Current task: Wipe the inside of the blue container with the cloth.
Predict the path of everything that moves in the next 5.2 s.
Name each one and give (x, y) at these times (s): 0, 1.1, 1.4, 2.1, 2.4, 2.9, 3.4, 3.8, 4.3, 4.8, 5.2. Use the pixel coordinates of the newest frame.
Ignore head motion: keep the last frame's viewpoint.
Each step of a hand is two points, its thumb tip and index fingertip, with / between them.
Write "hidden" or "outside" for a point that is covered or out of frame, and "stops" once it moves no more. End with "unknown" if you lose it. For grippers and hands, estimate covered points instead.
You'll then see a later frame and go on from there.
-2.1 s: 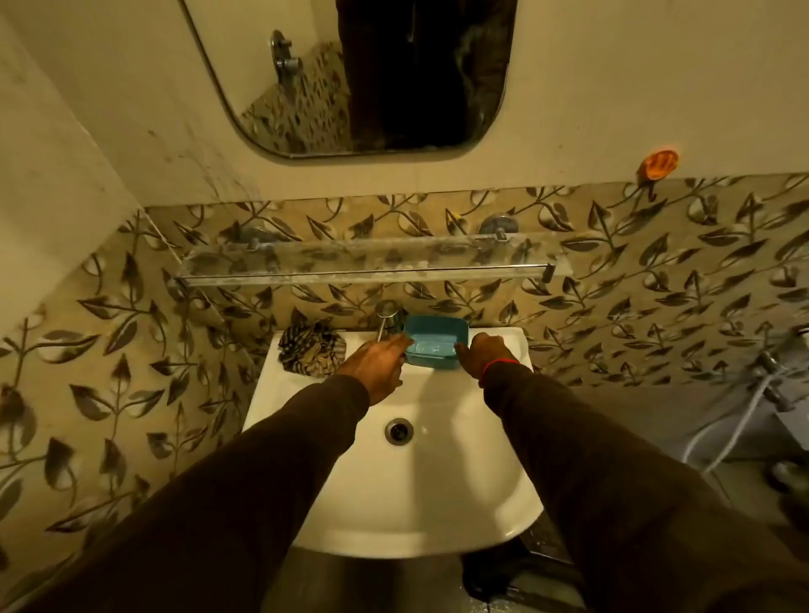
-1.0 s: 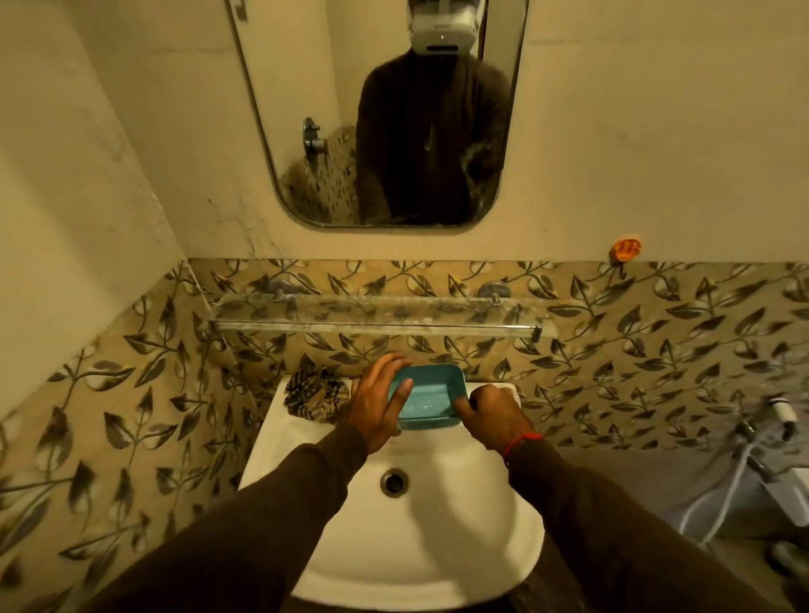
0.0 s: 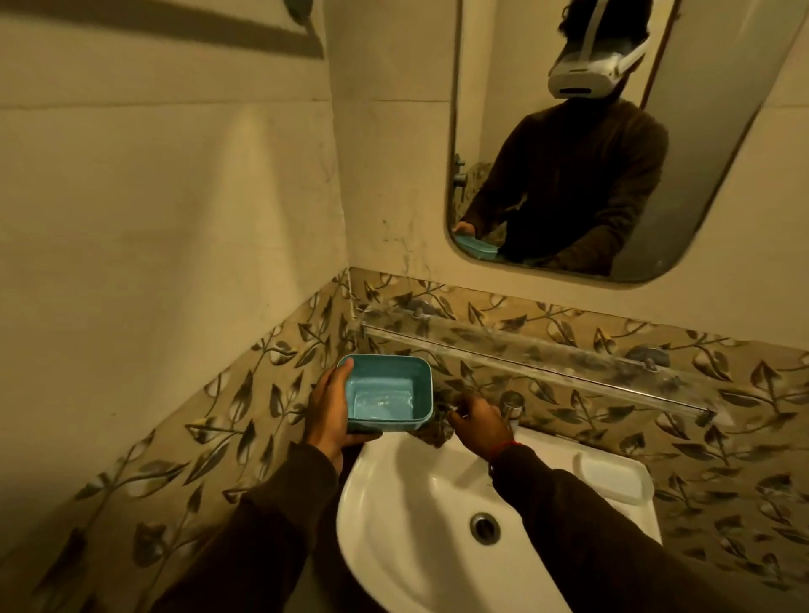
blue rectangular container: (388, 392) (368, 390) (398, 368) (501, 328) (570, 352) (671, 411) (650, 403) (664, 397) (637, 379) (655, 435) (643, 420)
checkered cloth: (436, 427) (427, 395) (443, 402) (601, 320) (594, 337) (610, 366) (621, 389) (593, 371) (604, 394) (614, 416) (620, 362)
left hand: (347, 359)/(360, 365) (317, 363)/(349, 368) (347, 337)/(374, 342) (454, 290)/(453, 286) (547, 307)/(547, 307) (616, 346)/(612, 332) (617, 340)/(637, 351) (606, 327)/(623, 336) (607, 308)/(636, 331) (625, 333)/(639, 357) (607, 318)/(640, 355)
right hand: (450, 415)/(448, 407) (416, 394)/(421, 393) (435, 379)/(442, 376) (686, 300)/(681, 271) (615, 345)/(627, 331) (600, 423)/(589, 380) (636, 415)/(655, 389) (595, 399)/(591, 392) (620, 386)/(640, 364) (625, 423)/(621, 423) (640, 363)/(634, 352)

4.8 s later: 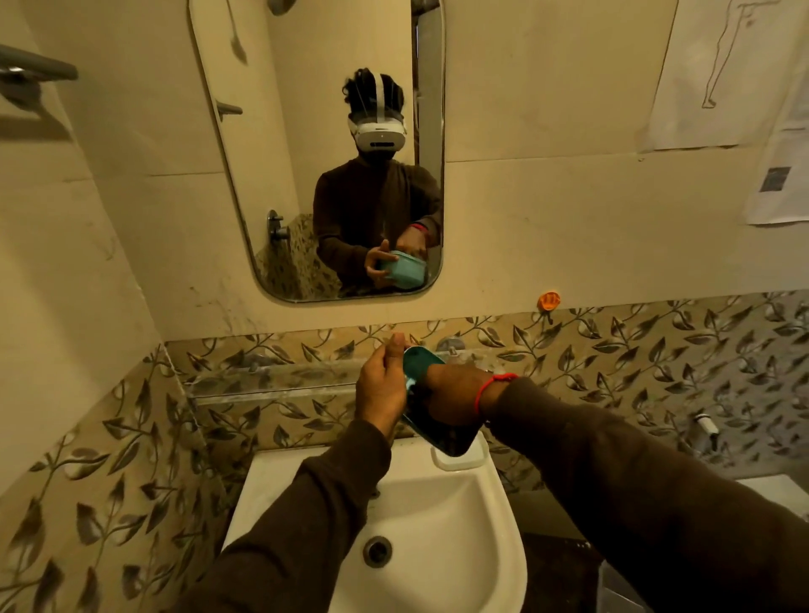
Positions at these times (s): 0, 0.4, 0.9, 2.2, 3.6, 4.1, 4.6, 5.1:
blue rectangular container: (437, 399) (430, 392) (439, 386) (430, 403) (407, 401) (397, 428) (379, 354) (383, 343)
checkered cloth: (426, 398) (415, 355) (407, 353) (429, 398) (434, 422) (384, 408) (367, 341) (383, 338)
left hand: (396, 331)/(416, 346) (383, 324)/(418, 345) (369, 321)/(425, 342) (408, 338)/(428, 358) (375, 336)/(395, 359) (347, 342)/(387, 366) (341, 291)/(364, 307) (352, 286)/(370, 305)
right hand: (417, 399)/(419, 400) (409, 350)/(406, 344) (404, 351)/(407, 339) (444, 420)/(425, 398) (412, 401)/(410, 405) (367, 399)/(350, 370) (354, 338)/(345, 317) (398, 345)/(406, 328)

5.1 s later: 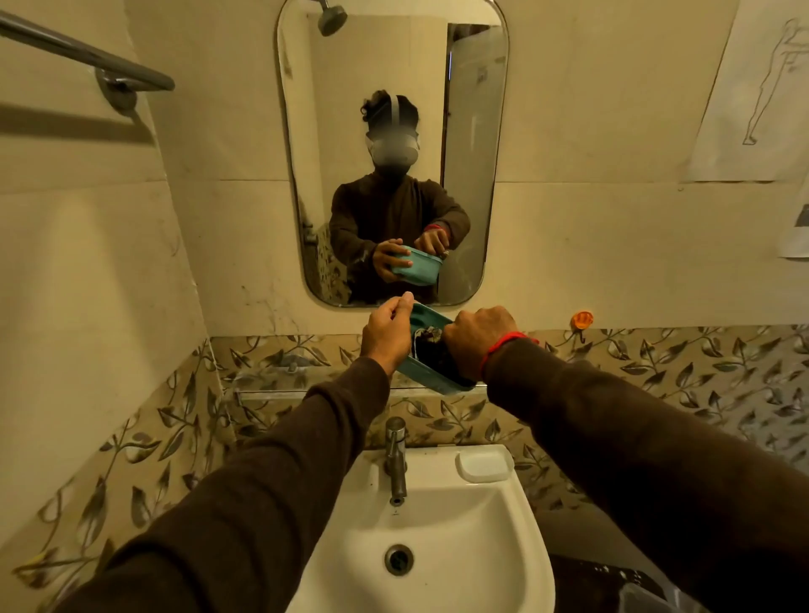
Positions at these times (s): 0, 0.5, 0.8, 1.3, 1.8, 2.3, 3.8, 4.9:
blue rectangular container: (435, 350) (458, 390) (457, 384) (464, 371) (461, 365) (449, 385) (449, 400) (450, 407)
checkered cloth: (434, 345) (454, 371) (452, 364) (454, 361) (440, 350) (430, 378) (421, 395) (437, 359)
left hand: (409, 294)/(423, 313) (416, 301)/(454, 332) (419, 298)/(450, 328) (425, 305)/(446, 329) (412, 305)/(452, 325) (391, 322)/(433, 336) (381, 331)/(425, 355) (379, 321)/(441, 336)
right hand: (448, 353)/(456, 337) (433, 347)/(429, 324) (440, 343)/(440, 319) (460, 364)/(467, 351) (450, 367)/(442, 352) (431, 381)/(433, 378) (413, 379)/(409, 385) (446, 338)/(444, 330)

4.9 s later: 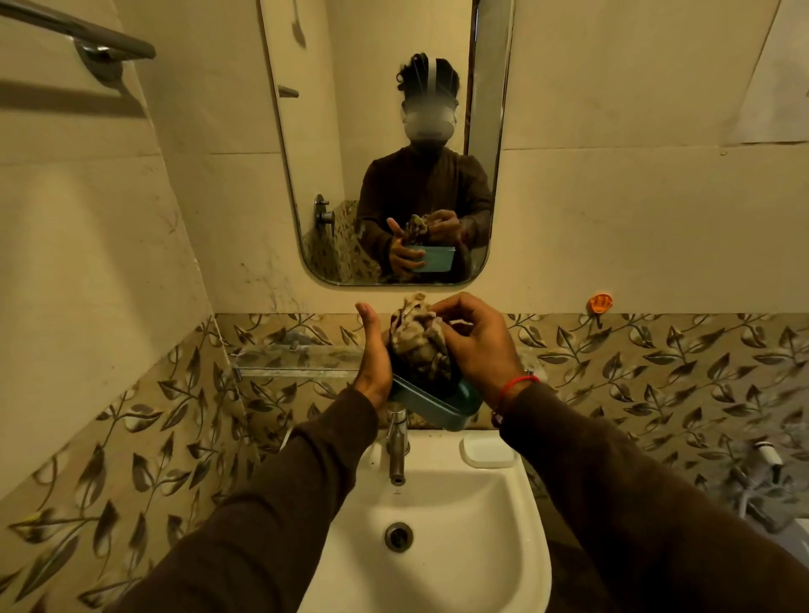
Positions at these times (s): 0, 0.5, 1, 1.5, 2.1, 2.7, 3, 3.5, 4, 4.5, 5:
blue rectangular container: (436, 393) (430, 400) (429, 376) (440, 391) (402, 376) (414, 372) (414, 380) (436, 367) (424, 358) (426, 366) (415, 346)
checkered cloth: (421, 343) (417, 384) (428, 371) (442, 401) (517, 335) (477, 353) (470, 364) (462, 353) (487, 354) (468, 355) (451, 340)
left hand: (362, 301)/(431, 318) (373, 306)/(436, 354) (401, 299)/(420, 335) (420, 325)/(433, 343) (354, 331)/(392, 355) (398, 342)/(418, 375) (398, 358)/(434, 386) (415, 301)/(434, 330) (362, 296)/(386, 337) (391, 307)/(415, 344) (388, 275)/(394, 331)
right hand: (431, 320)/(430, 311) (440, 409)/(393, 374) (437, 386)/(438, 359) (428, 407)/(428, 407) (527, 301)/(503, 309) (451, 317)/(446, 302) (429, 348)/(425, 347) (429, 331)/(447, 348) (460, 326)/(451, 332) (440, 324)/(440, 337) (433, 293)/(415, 308)

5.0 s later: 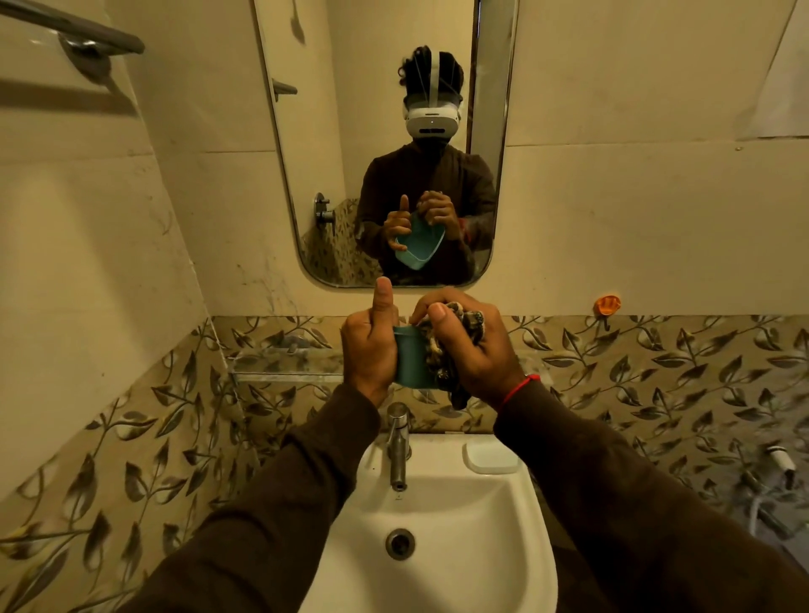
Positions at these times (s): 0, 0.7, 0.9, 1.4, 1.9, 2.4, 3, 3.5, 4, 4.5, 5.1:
blue rectangular container: (415, 355) (398, 346) (394, 340) (414, 345) (392, 347) (380, 370) (377, 367) (424, 406) (414, 393) (385, 368) (379, 347)
checkered cloth: (453, 349) (473, 347) (471, 346) (447, 356) (459, 370) (457, 405) (468, 334) (398, 354) (421, 396) (480, 368) (442, 407)
left hand: (387, 280)/(393, 338) (350, 282)/(394, 319) (347, 285)/(418, 308) (412, 301)/(421, 315) (354, 307)/(366, 322) (372, 322)/(400, 309) (335, 323)/(365, 307) (378, 340)/(390, 314) (366, 343)/(371, 322) (323, 349)/(347, 330) (336, 336)/(336, 319)
right hand: (433, 299)/(415, 314) (478, 285)/(456, 301) (468, 294)/(447, 297) (431, 324)/(430, 324) (461, 325)/(439, 318) (441, 335)/(411, 350) (493, 264)/(477, 274) (399, 364)/(393, 344) (423, 394)/(400, 387) (481, 327)/(462, 318) (421, 337)/(417, 333)

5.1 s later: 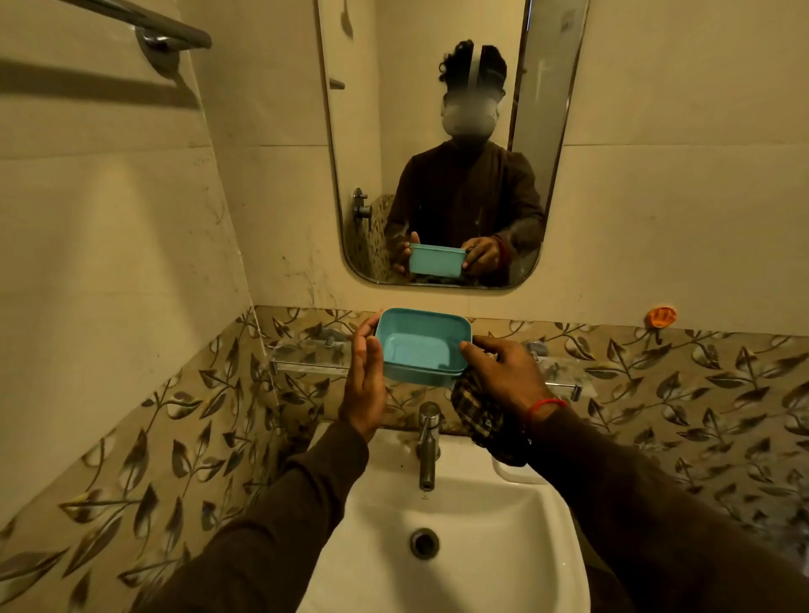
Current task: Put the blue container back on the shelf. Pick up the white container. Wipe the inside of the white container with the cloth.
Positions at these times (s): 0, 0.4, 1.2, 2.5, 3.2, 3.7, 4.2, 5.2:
blue rectangular container: (422, 346) (390, 318) (388, 341) (381, 341) stops
checkered cloth: (484, 412) (445, 359) (442, 380) (494, 426) (496, 468) (490, 472) (465, 455) (448, 393)
shallow white container: (516, 469) (516, 469) (516, 469) (516, 469) (516, 469) (531, 457) (521, 450) (464, 324)
left hand: (382, 333)/(380, 316) (389, 340)/(358, 297) (384, 359)/(349, 312) (493, 392)/(495, 398) (493, 428)/(495, 431) (487, 429)/(492, 430) (460, 408)/(469, 394) (434, 301)/(469, 325)
right hand: (466, 339)/(460, 334) (421, 304)/(429, 306) (415, 326)/(427, 323) (554, 428)/(545, 456) (545, 461)/(559, 457) (558, 464)/(556, 459) (557, 451)/(556, 437) (500, 297)/(492, 290)

